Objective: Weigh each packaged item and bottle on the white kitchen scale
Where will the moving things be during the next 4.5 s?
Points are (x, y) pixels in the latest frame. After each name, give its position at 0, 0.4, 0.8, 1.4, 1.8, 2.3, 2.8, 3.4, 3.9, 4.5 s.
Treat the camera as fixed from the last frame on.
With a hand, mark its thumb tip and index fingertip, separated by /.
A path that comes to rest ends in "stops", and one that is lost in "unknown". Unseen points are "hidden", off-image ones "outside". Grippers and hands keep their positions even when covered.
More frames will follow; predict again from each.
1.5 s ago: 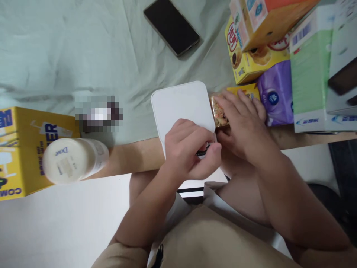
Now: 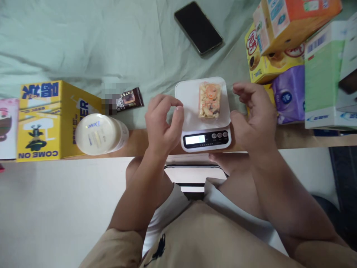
clear-wrapped pastry snack: (210, 100) (210, 100) (198, 106) (135, 94) (118, 100) stops
small yellow soap packet: (269, 97) (269, 97) (269, 97) (269, 97) (269, 97) (269, 97) (255, 102) (246, 103) (204, 96) (197, 106)
left hand: (183, 107)/(184, 112) (184, 108)/(186, 102) (180, 110)/(180, 111) (127, 130)/(127, 151) (119, 127)/(118, 147) (151, 115)/(150, 138) (181, 103)/(177, 121) (175, 104)/(171, 121) (207, 112)/(194, 107) (175, 96)/(183, 99)
right hand: (233, 115)/(230, 89) (227, 115)/(225, 91) (187, 118)/(190, 90) (141, 109)/(118, 80) (121, 109)/(99, 94) (226, 115)/(223, 98) (243, 120)/(245, 96) (240, 116)/(234, 101) (201, 118)/(198, 106) (219, 114)/(212, 100)

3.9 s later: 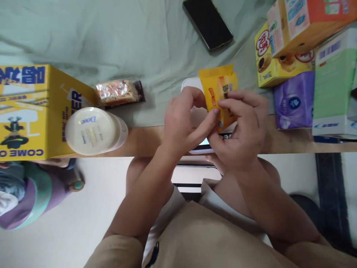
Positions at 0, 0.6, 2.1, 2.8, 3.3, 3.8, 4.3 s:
small yellow soap packet: (220, 95) (210, 106) (162, 105) (140, 125) stops
black smartphone: (208, 22) (208, 22) (208, 22) (208, 22) (204, 21) (196, 44) (200, 47)
left hand: (222, 113)/(207, 107) (184, 93)/(192, 97) unknown
right hand: (214, 119)/(212, 105) (234, 115)/(226, 100) (167, 124)/(159, 114) (182, 97)/(176, 73) (191, 40)/(210, 13) (195, 69)/(201, 26) (205, 56)/(213, 14)

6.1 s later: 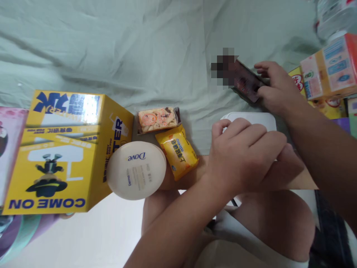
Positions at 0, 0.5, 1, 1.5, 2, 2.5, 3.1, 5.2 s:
black smartphone: (240, 79) (240, 79) (241, 79) (240, 79) (240, 79) (240, 73) (240, 66) (254, 55)
left hand: (271, 139)/(257, 157) (273, 138)/(259, 157) (277, 140)/(258, 158) (272, 141)/(259, 158) (272, 142)/(260, 157) (276, 141)/(260, 159) (275, 141)/(266, 158) (267, 160)/(260, 103)
right hand: (256, 93)/(251, 67) (250, 85)/(252, 64) (254, 75)/(251, 66) (246, 79)/(248, 66) (245, 79)/(248, 67) unknown

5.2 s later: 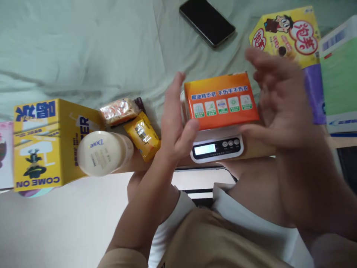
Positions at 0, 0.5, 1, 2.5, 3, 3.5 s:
orange laundry soap multipack: (221, 102) (221, 102) (222, 104) outside outside outside
right hand: (238, 130)/(246, 69) (260, 119)/(257, 80) (223, 136)/(241, 83) outside (8, 179)/outside unknown

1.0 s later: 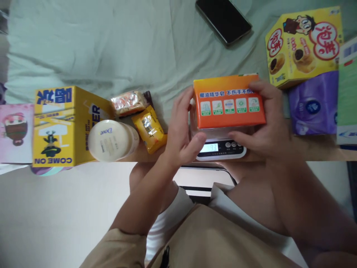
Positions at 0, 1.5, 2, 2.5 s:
orange laundry soap multipack: (229, 103) outside outside outside
right hand: (227, 135)/(250, 83) outside (28, 155)/outside unknown

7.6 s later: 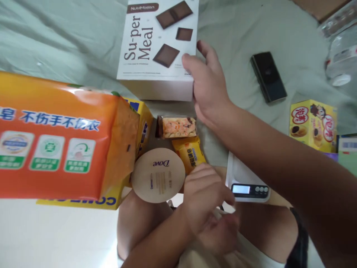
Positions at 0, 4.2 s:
white Super Meal box: (159, 46) (255, 149)
left hand: (256, 231)/(230, 210) (318, 179)/(292, 175)

